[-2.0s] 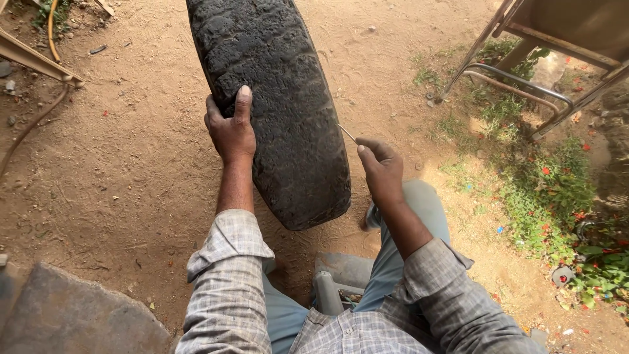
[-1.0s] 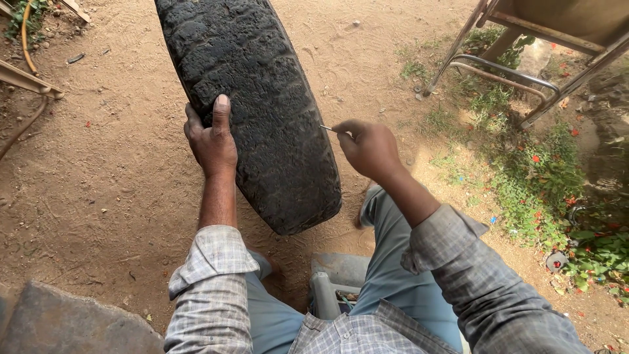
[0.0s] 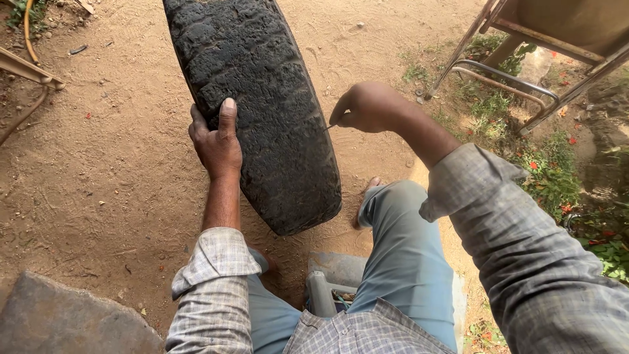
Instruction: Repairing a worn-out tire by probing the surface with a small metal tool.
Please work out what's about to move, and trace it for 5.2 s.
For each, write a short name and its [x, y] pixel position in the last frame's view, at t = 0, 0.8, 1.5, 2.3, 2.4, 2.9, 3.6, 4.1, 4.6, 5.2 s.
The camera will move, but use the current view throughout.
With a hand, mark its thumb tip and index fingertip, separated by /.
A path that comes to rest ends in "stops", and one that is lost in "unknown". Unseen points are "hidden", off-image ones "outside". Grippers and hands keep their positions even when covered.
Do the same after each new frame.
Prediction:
right hand: [338, 122]/[333, 122] [337, 119]/[331, 117] [335, 116]/[328, 115] [334, 117]/[328, 114] [335, 118]/[328, 115] [330, 123]/[325, 121] [333, 115]/[328, 113] stops

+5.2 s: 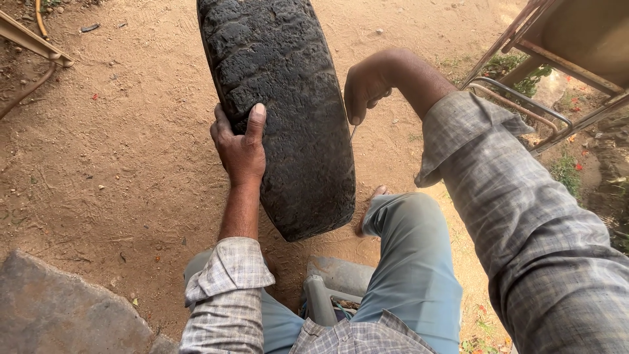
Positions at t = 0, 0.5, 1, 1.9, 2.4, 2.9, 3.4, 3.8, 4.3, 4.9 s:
small thin metal tool: [354, 131] [354, 130] [356, 130] [361, 149] [359, 151] [352, 151] [352, 145] [348, 140] stops
right hand: [355, 124]/[353, 118] [356, 123]/[353, 116] [360, 123]/[358, 117] [373, 157]/[369, 153] [370, 160]/[366, 156] [369, 164]/[358, 154] [371, 145]/[361, 148] [375, 136]/[352, 140] [370, 127]/[353, 137] [357, 131]/[353, 134]

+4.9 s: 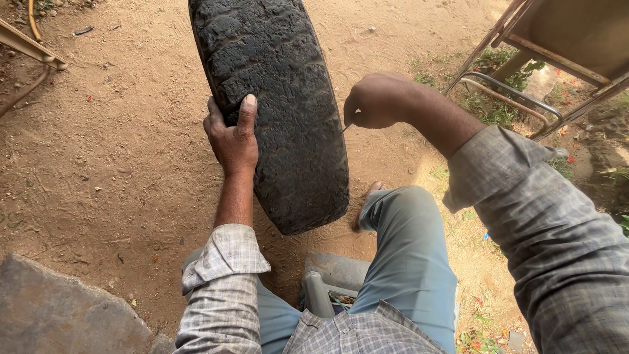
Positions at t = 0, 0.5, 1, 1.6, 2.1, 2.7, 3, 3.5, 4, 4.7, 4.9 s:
worn black tire: [277, 102] [278, 101] [278, 100] [276, 99] [282, 103] [282, 101] [282, 103] [282, 113] [280, 115] [283, 121] [282, 121]
small thin metal tool: [347, 127] [349, 126] [348, 126] [348, 127] [353, 130] [352, 131] [352, 133] [354, 147] [354, 165] stops
left hand: [250, 99]/[213, 94] [252, 101]/[210, 98] [250, 101]/[212, 98] [253, 101]/[211, 102] [261, 105]/[220, 105] [263, 104]/[222, 103] [264, 108]/[223, 107] [266, 128]/[224, 123] [266, 153]/[225, 139] [266, 149]/[225, 136] [264, 146]/[224, 135]
right hand: [354, 119]/[350, 122] [353, 118]/[350, 119] [355, 119]/[349, 119] [354, 120]/[348, 119] [359, 122]/[354, 123] [360, 124]/[354, 124] [361, 126]/[354, 125] [361, 140]/[354, 139] [358, 158]/[353, 158] stops

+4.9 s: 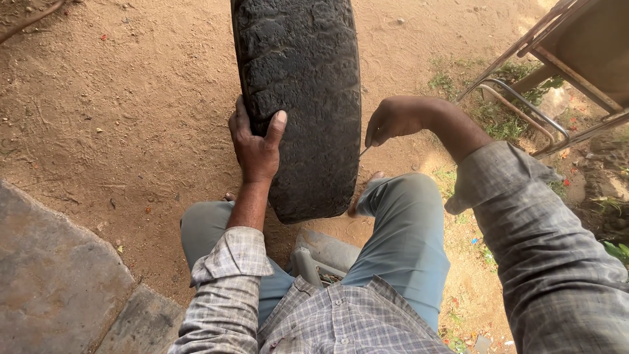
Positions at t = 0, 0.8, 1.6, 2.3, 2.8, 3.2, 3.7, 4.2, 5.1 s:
worn black tire: [302, 94] [303, 94] [300, 98] [300, 94] [301, 95] [304, 94] [303, 95] [307, 94] [326, 90]
small thin metal tool: [366, 149] hidden [376, 141] [399, 124] [379, 144] [369, 155] [360, 164] hidden hidden
left hand: [281, 116]/[239, 98] [279, 100]/[238, 86] [275, 89]/[240, 72] [277, 87]/[234, 75] [277, 87]/[234, 74] [278, 83]/[234, 72] [275, 80]/[233, 70] [239, 136]/[245, 134] [267, 156]/[284, 155]
right hand: [373, 145]/[365, 142] [383, 141]/[375, 137] [364, 147]/[366, 143] [374, 133]/[369, 132] [422, 138]/[417, 138] [382, 163]/[378, 164] [361, 167]/[361, 171] [362, 150]/[358, 148] [351, 136]/[346, 137]

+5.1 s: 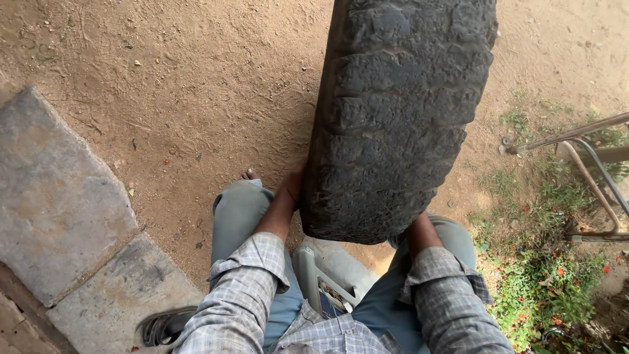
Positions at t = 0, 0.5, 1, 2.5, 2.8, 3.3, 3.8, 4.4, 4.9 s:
worn black tire: [398, 103] [405, 104] [399, 133] [389, 132] [381, 130] [385, 128] [385, 125] [385, 127] [389, 135]
small thin metal tool: hidden hidden [460, 179] [362, 182] [365, 179] [361, 171] [367, 168] [366, 167] [361, 174]
left hand: [310, 153]/[327, 155] [313, 153]/[331, 163] [358, 214]/[311, 157] [359, 227]/[311, 168] [359, 223]/[308, 167] [360, 222]/[308, 165] [358, 220]/[307, 164] stops
right hand: [404, 161]/[398, 158] [425, 167]/[422, 159] [467, 205]/[466, 191] [363, 211]/[370, 194] [381, 193]/[378, 185] [381, 199]/[385, 202] [378, 166]/[370, 168] [382, 165]/[375, 163] [382, 184]/[375, 173]

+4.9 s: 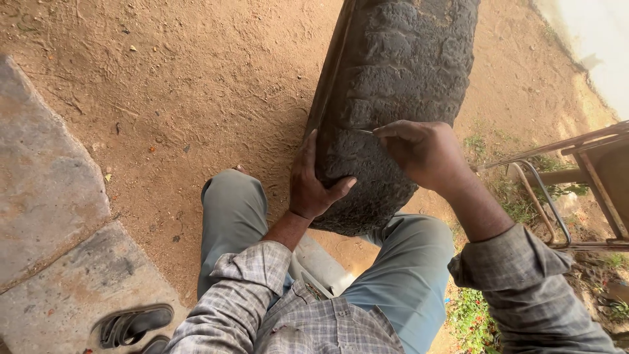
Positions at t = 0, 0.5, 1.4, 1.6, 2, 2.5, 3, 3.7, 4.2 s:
right hand: [384, 141]/[378, 131] [392, 149]/[383, 137] [367, 147]/[374, 153] [374, 131]/[370, 128] [381, 135]/[375, 130] [379, 138]/[374, 130] [392, 141]/[381, 127] [382, 141]/[373, 130] [365, 140]/[363, 137]

